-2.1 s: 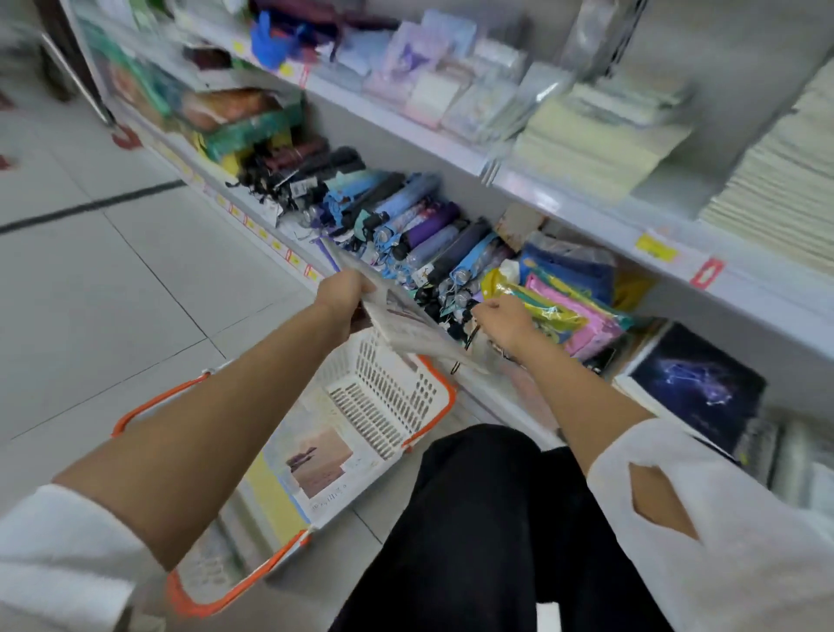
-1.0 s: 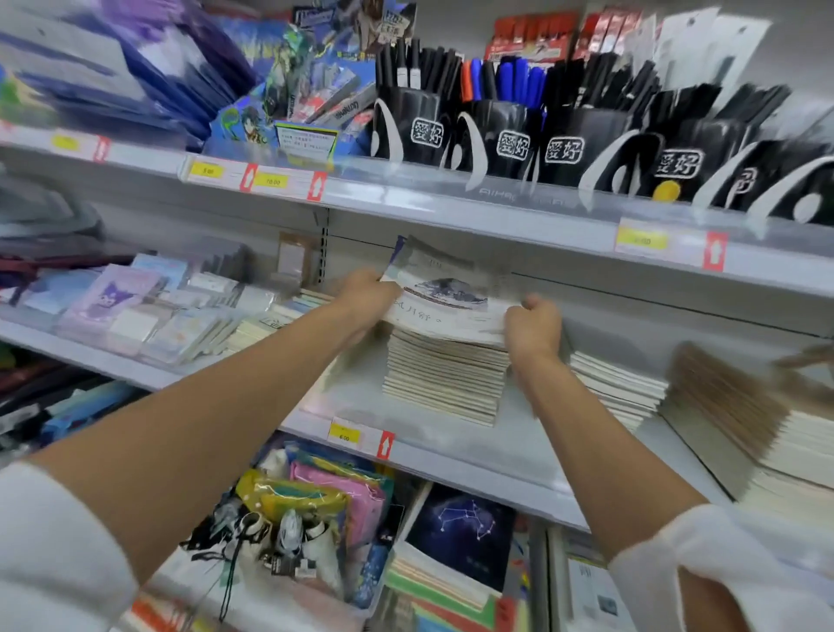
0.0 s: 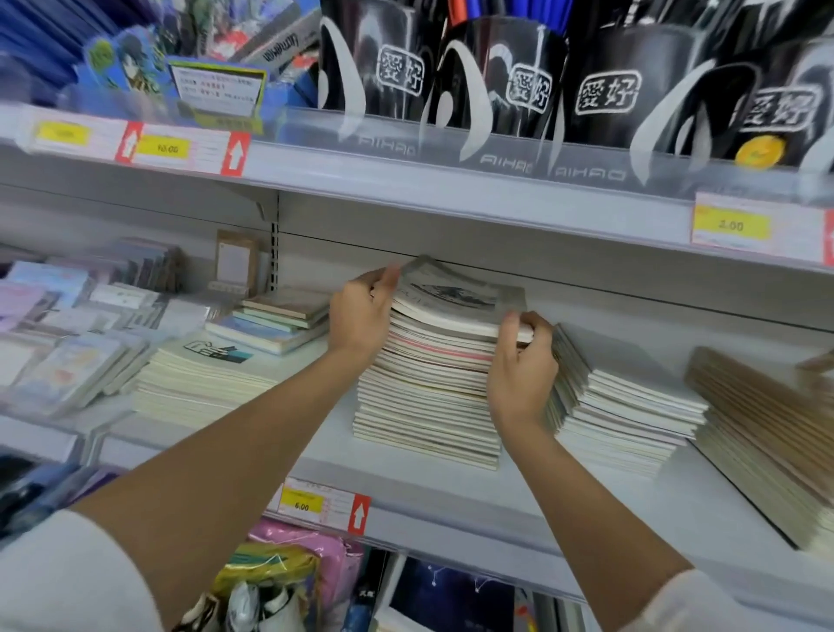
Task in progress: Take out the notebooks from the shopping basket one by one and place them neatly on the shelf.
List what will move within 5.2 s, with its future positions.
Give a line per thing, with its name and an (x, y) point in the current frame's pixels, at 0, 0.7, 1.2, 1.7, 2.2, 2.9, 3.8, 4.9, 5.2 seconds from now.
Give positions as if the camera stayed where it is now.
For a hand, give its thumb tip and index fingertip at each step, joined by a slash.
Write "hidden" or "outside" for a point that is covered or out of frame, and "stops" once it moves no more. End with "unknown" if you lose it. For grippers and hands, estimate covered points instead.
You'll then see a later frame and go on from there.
notebook with brown landscape photo: outside outside outside outside outside outside (387, 327) (465, 292) (458, 284)
left hand: (395, 262)/(397, 297) (227, 370)/(210, 393) outside outside outside outside (292, 346)/(317, 323) (402, 275)/(405, 279) (405, 269)/(393, 284)
right hand: (517, 314)/(516, 318) (328, 376)/(332, 372) outside outside outside outside (482, 358)/(467, 350) (496, 311)/(539, 312) (483, 306)/(524, 315)

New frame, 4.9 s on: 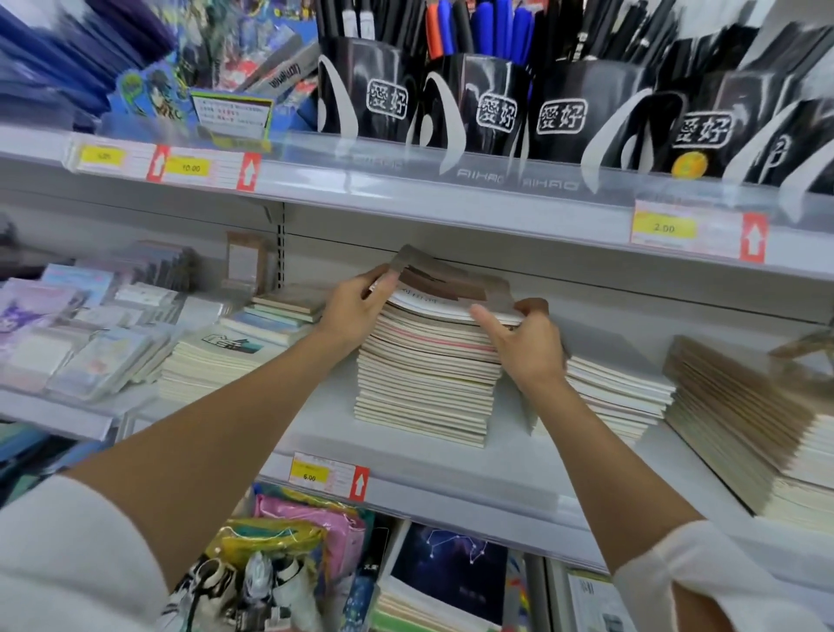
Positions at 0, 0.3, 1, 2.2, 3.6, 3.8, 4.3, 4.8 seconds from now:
notebook with brown landscape photo: (450, 287) (441, 279) (408, 310) (408, 310) (408, 310) (408, 310) (408, 310) hidden
yellow notebook: outside outside outside outside outside outside (21, 541) (402, 289)
left hand: (394, 272)/(398, 275) (398, 267)/(388, 281) (50, 402)/(64, 437) outside outside outside outside (340, 295)/(342, 283)
right hand: (479, 303)/(520, 304) (467, 300)/(506, 307) (173, 404)/(173, 408) outside outside outside (161, 500)/(169, 456) (479, 314)/(475, 286)

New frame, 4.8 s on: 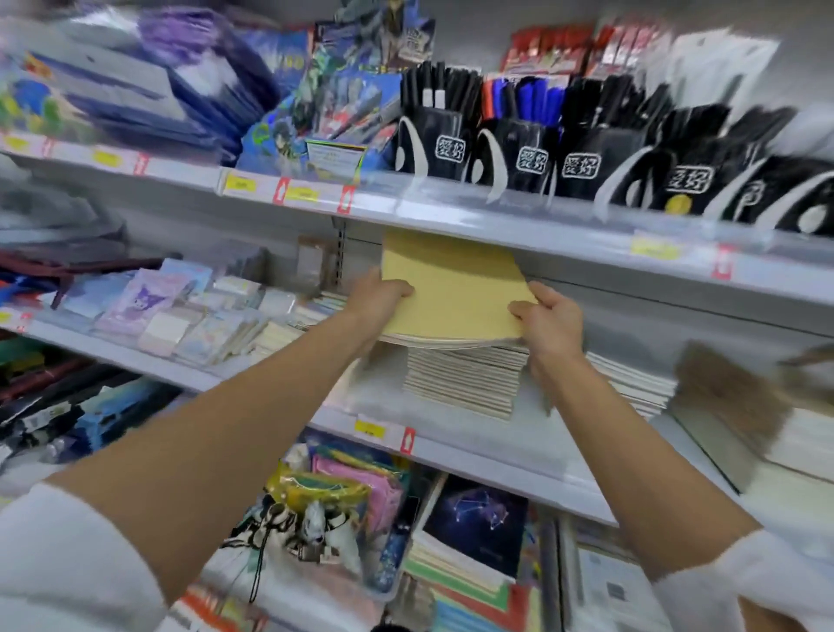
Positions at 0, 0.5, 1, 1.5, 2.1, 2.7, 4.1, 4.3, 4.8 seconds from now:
yellow notebook: (456, 289) (486, 288) (485, 277) stops
left hand: (408, 292)/(408, 283) (444, 268)/(441, 271) (451, 270)/(440, 270) (409, 276)/(402, 288) (30, 532)/(26, 540) outside outside outside outside
right hand: (513, 310)/(511, 289) (530, 295)/(540, 300) (528, 292)/(540, 294) (525, 292)/(533, 289) (152, 494)/(155, 496) outside outside outside outside/(149, 630)

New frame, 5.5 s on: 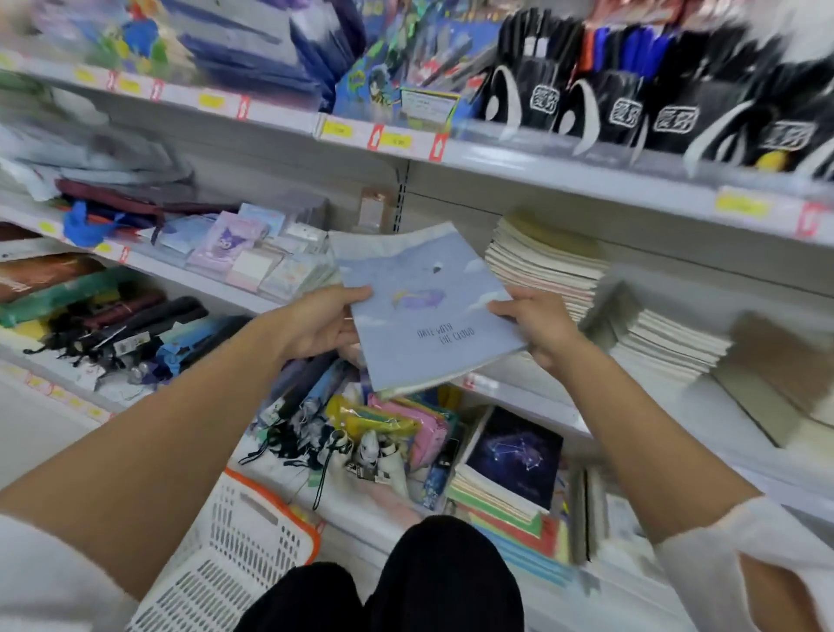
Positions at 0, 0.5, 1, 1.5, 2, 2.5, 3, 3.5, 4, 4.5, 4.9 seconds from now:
light blue notebook: (424, 304) (567, 243) (572, 233) (554, 224) (561, 225) hidden hidden hidden hidden hidden hidden
lavender notebook with house drawing: outside outside outside outside outside outside outside outside outside (148, 573) (245, 464)
left hand: (372, 290)/(383, 291) (510, 233)/(512, 230) (525, 208)/(514, 214) (524, 211)/(504, 208) (436, 238)/(438, 254) (208, 420)/(220, 438) outside outside outside (103, 614)/(116, 611) (204, 463)/(206, 466)
right hand: (489, 313)/(483, 298) (618, 246)/(619, 258) (656, 220)/(616, 246) (602, 234)/(611, 245) (550, 265)/(568, 260) (291, 410)/(296, 410) outside outside outside (212, 558)/(218, 550) (311, 468)/(296, 442)

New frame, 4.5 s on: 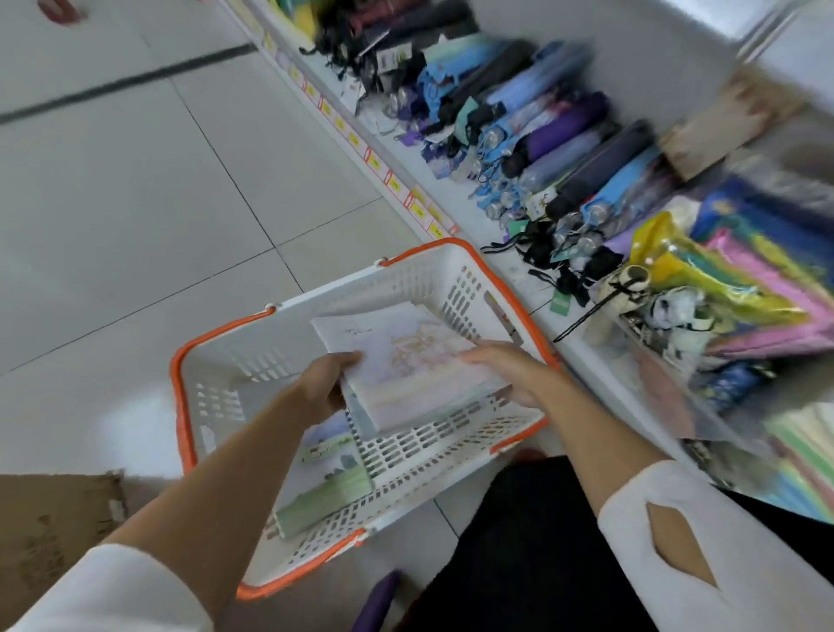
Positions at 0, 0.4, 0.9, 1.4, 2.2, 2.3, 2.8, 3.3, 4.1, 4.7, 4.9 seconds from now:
lavender notebook with house drawing: (408, 364) (579, 303) hidden hidden hidden hidden hidden hidden hidden hidden hidden
left hand: (362, 360)/(370, 359) (498, 267)/(496, 271) unknown
right hand: (460, 360)/(463, 350) (667, 347)/(647, 289) unknown

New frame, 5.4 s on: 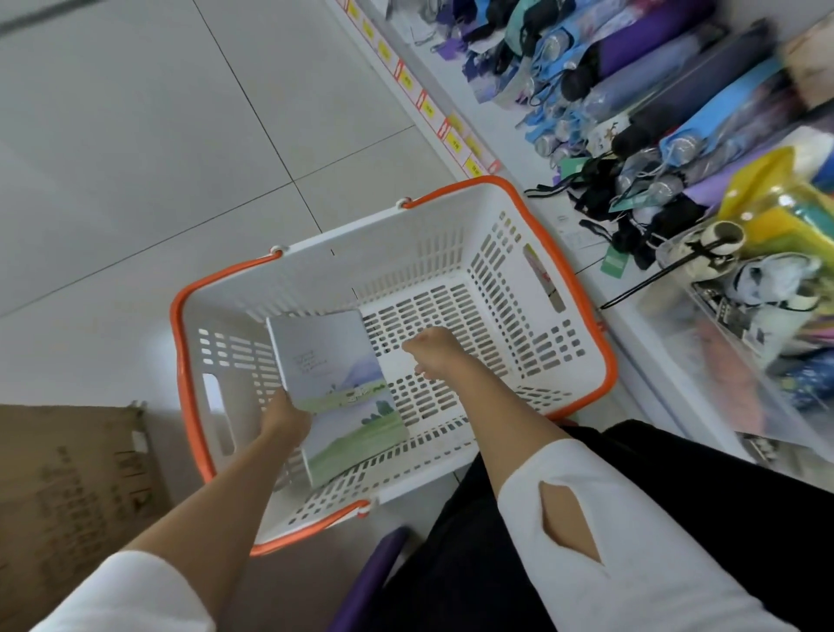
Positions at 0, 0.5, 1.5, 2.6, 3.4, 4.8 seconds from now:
notebook with green landscape: (338, 394) (405, 362) hidden hidden hidden hidden
left hand: (313, 413)/(301, 403) (375, 326)/(379, 328) unknown
right hand: (409, 349)/(414, 360) (493, 307)/(487, 302) unknown

